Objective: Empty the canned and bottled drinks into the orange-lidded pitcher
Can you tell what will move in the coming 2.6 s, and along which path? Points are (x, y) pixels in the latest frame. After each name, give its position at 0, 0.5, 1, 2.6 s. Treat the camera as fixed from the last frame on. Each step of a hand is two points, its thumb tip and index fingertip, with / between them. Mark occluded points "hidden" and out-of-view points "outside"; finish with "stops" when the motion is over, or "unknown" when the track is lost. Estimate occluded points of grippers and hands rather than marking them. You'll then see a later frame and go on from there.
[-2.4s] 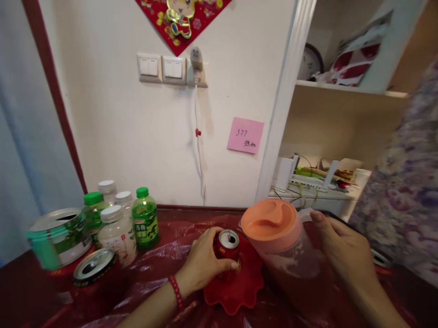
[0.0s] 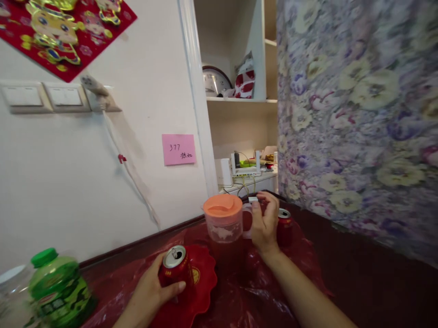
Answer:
red drink can with gold lettering: (176, 271) (185, 265) (198, 284) (250, 192)
left hand: (186, 276)/(179, 251) (195, 271)/(187, 242) (205, 305)/(198, 254) unknown
right hand: (257, 203)/(258, 198) (265, 188)/(263, 195) (198, 320)/(195, 248) (244, 188)/(247, 183)

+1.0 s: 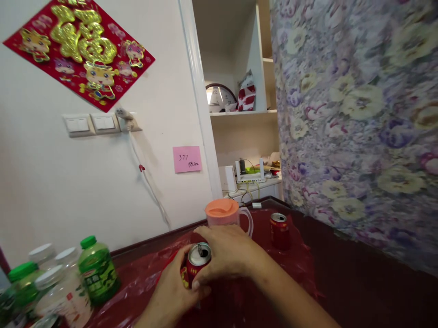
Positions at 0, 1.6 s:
red drink can with gold lettering: (197, 268) (250, 197)
right hand: (194, 289)/(195, 240) (245, 193)/(247, 189)

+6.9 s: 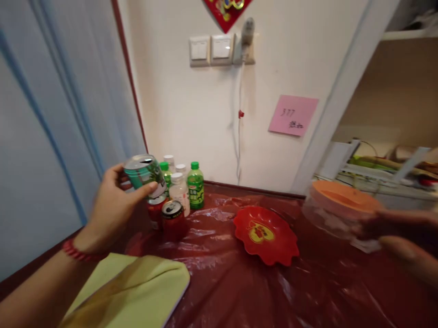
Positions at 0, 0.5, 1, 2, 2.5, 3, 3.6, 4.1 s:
clear pitcher with orange lid: (333, 217) (333, 217) (333, 217) (335, 206) (339, 216) (335, 222) (330, 230) (325, 232)
teal drink can: (211, 205) (261, 217) (262, 222) (261, 224) (262, 222) (263, 219) (263, 221) (263, 225)

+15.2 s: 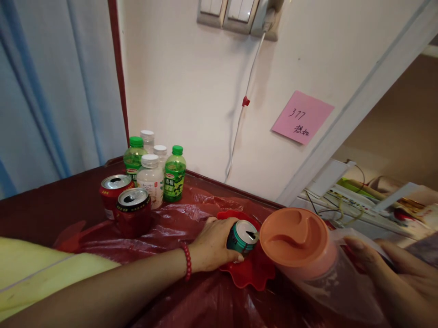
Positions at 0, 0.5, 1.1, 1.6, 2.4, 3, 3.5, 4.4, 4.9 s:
right hand: (347, 239)/(348, 243) (347, 239)/(349, 245) (347, 239)/(351, 250) (346, 239)/(351, 254) (346, 241)/(348, 249) stops

